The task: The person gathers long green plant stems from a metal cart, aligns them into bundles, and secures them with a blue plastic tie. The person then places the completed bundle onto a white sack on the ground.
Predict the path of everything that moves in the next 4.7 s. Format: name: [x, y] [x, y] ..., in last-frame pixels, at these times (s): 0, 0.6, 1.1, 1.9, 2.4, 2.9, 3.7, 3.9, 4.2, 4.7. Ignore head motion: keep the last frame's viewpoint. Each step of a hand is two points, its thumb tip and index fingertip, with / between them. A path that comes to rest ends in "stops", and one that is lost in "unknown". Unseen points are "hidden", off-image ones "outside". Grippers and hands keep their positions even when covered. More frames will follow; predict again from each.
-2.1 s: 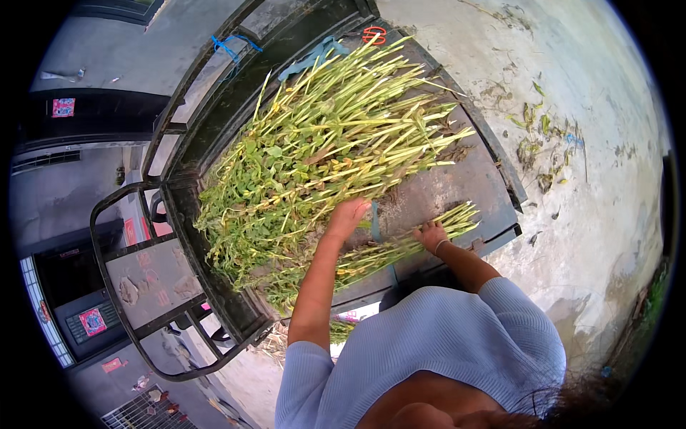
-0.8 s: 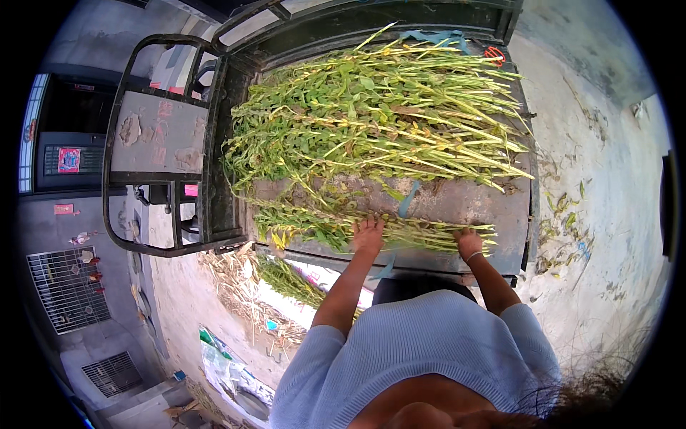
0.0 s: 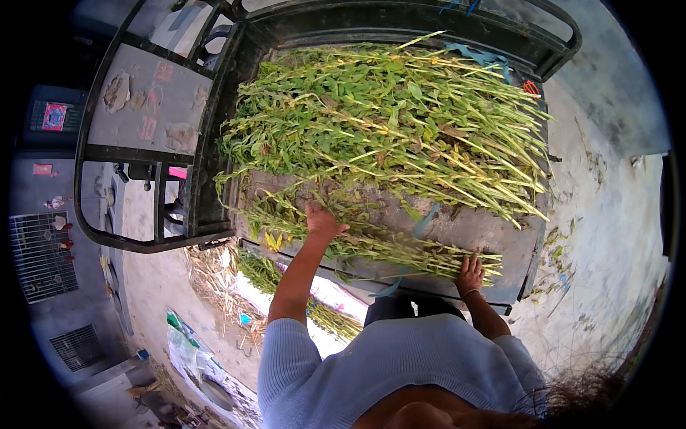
long stem with yellowish pods: hidden hidden hidden [419, 159] [378, 208] [379, 190] [379, 225] [377, 224] [373, 226] [345, 245]
short thin green stem: hidden hidden hidden [402, 273] [428, 278] [413, 270] [412, 255] [408, 252] [406, 256] [408, 264]
bare pale stalk piece: hidden hidden hidden hidden [465, 300] [464, 286] [492, 304] [490, 305] [482, 301] [494, 302]
left hand: [345, 228]/[328, 213] [355, 250]/[342, 239] [382, 287]/[378, 283] [434, 281]/[441, 280] [467, 294]/[473, 290] [456, 296]/[460, 285] [441, 266]/[444, 259] [431, 260]/[432, 261] [426, 260]/[429, 263] [444, 275]/[445, 271]
right hand: [457, 277]/[467, 256] [469, 243]/[475, 229] [491, 194]/[497, 183] [502, 195]/[503, 189] [446, 275]/[444, 271] [436, 256]/[438, 260] [472, 294]/[473, 294] [469, 297]/[470, 296] [466, 314]/[468, 311] [487, 280]/[488, 281]

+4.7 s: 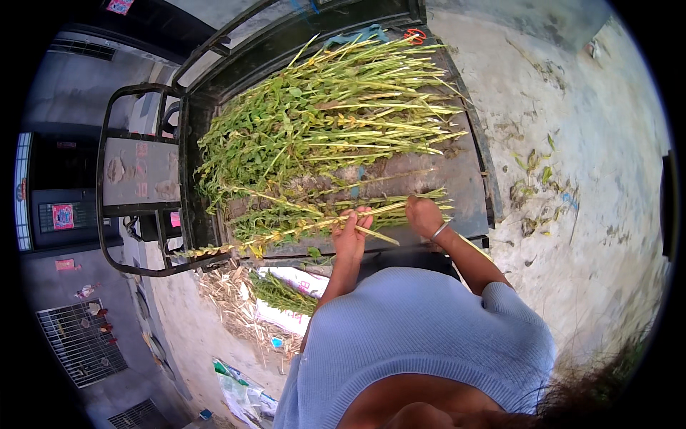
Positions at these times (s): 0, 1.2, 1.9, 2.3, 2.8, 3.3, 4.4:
long stem with yellowish pods: [300, 228] [304, 210] [291, 204] [339, 212] [332, 211] [332, 211] hidden
short thin green stem: [311, 211] [306, 226] [293, 226] [339, 218] hidden hidden hidden
bare pale stalk piece: [461, 237] [491, 193] [518, 189] [532, 187] stops
left hand: [352, 213]/[351, 210] [320, 228]/[323, 221] [367, 224]/[371, 220] [349, 243]/[352, 244] [347, 247]/[349, 246] [340, 252]/[343, 253] [335, 251]/[337, 250]
right hand: [407, 207]/[412, 209] [428, 177]/[436, 176] [391, 228]/[389, 218] [422, 212]/[418, 206] [388, 167]/[387, 148] [363, 155]/[364, 146] [346, 108]/[339, 94]

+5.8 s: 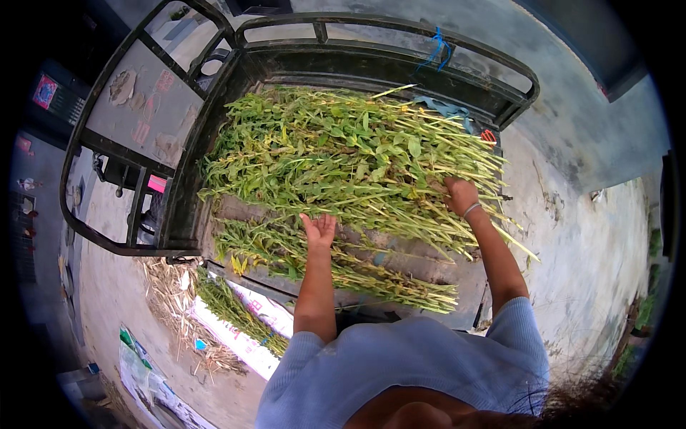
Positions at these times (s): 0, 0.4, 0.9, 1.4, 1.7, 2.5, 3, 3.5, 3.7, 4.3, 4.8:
large pile of leafy green stems: [347, 159] [352, 162] [353, 165] [351, 164] [361, 164] stops
long leafy green stem: [413, 198] hidden hidden hidden [399, 201] [399, 201] [382, 195] [323, 269] [318, 273] [319, 277] [324, 275]
left hand: [299, 213]/[314, 218] [286, 199]/[300, 197] [309, 197]/[290, 207] [285, 205]/[276, 203] [286, 188]/[286, 196] [332, 291]/[333, 292] [363, 293]/[364, 291] [306, 273]/[325, 267] [304, 278]/[316, 272] [298, 279]/[301, 280] [266, 284]/[271, 285]
right hand: [445, 201]/[449, 186] [416, 236]/[426, 195] [426, 221]/[431, 192] [432, 218]/[432, 199] [454, 213]/[456, 205] [496, 271]/[499, 268] [461, 290]/[464, 291] [425, 305]/[429, 301] [422, 306]/[426, 300] [428, 307]/[433, 302] [427, 303]/[431, 298]

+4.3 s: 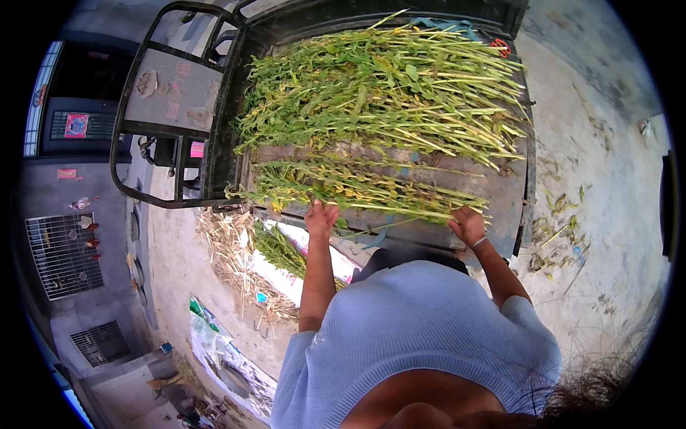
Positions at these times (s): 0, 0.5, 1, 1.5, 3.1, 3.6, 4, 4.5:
long leafy green stem: [352, 205] [357, 203] [371, 199] [374, 202] [376, 201] hidden hidden hidden
broad-leaved weed sprig: hidden hidden hidden hidden hidden hidden [411, 81] [412, 108]
left hand: [317, 199]/[322, 201] [287, 205]/[291, 206] [327, 220]/[325, 222] [343, 208]/[343, 210] [362, 232]/[371, 237] [351, 214]/[356, 219] [355, 216]/[357, 218] [389, 178]/[399, 174]
right hand: [451, 222]/[455, 216] [452, 220]/[456, 214] [454, 217]/[458, 212] [456, 216]/[455, 214] [541, 270]/[547, 261] [465, 200]/[467, 185] [448, 121]/[450, 104] [442, 145]/[449, 134]

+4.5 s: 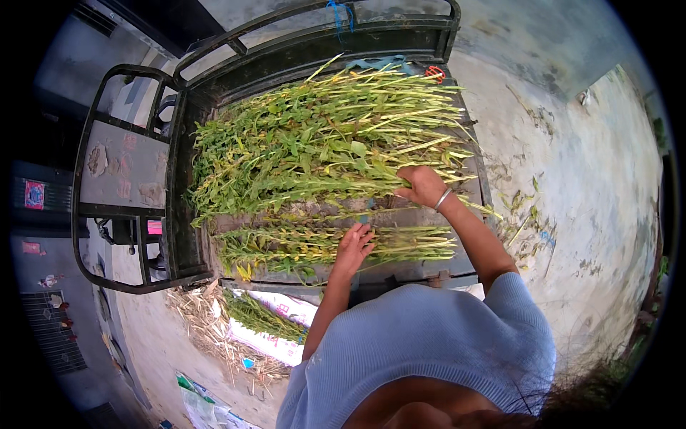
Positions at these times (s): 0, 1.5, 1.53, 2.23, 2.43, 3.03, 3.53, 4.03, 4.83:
broad-leaved weed sprig: [364, 161] [500, 163] [517, 157] hidden hidden hidden hidden hidden hidden
handful of leafy green stems: [327, 184] [337, 215] [337, 216] [337, 215] [342, 218] [351, 217] [343, 240] [343, 238] [352, 240]
left hand: [354, 232]/[361, 225] [369, 221]/[372, 219] [369, 221]/[371, 220] [346, 216]/[347, 208] [355, 220]/[357, 217] [356, 216]/[360, 214] [347, 229]/[355, 231] [344, 231]/[350, 223] [350, 232]/[355, 228]
right hand: [400, 192]/[405, 179] [510, 214]/[514, 209] [514, 213]/[518, 207] [360, 218]/[360, 213] [361, 221]/[358, 218] [427, 266]/[426, 266] [397, 201]/[401, 188] [431, 254]/[438, 255] [416, 253]/[412, 254]

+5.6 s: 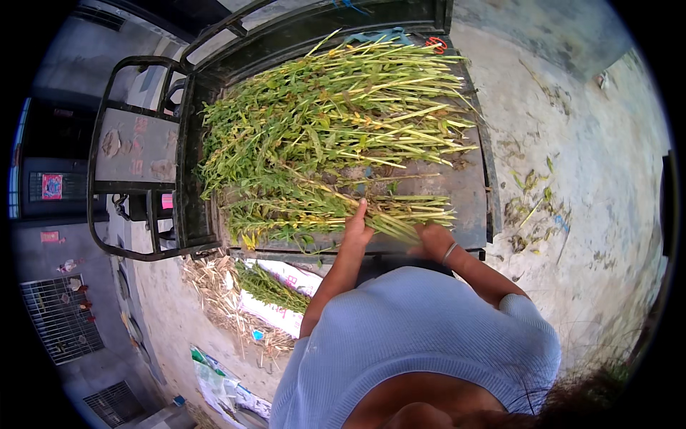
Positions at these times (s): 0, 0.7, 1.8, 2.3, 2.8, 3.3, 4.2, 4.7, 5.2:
handful of leafy green stems: [334, 206] [348, 204] [336, 214] [329, 213] [329, 213] hidden hidden hidden hidden
slender leafy green stem: hidden hidden hidden hidden [332, 170] [338, 183] [341, 222] stops
pale stem with leaves and pods: hidden hidden hidden hidden hidden [330, 153] [329, 158] [331, 172] [323, 187]
left hand: [360, 198]/[364, 199] [318, 213]/[344, 199] [289, 223]/[299, 219] [347, 237]/[337, 210] [346, 230]/[336, 213] [320, 202]/[326, 202] [334, 217]/[329, 223] [312, 183]/[322, 185] [230, 139]/[226, 135]
right hand: [411, 246]/[417, 229] [466, 233]/[475, 225] [427, 226]/[430, 216] [428, 224]/[434, 207] [376, 159]/[371, 149] [382, 184]/[379, 179] [386, 178]/[393, 179] [424, 214]/[432, 212] [438, 228]/[448, 227]

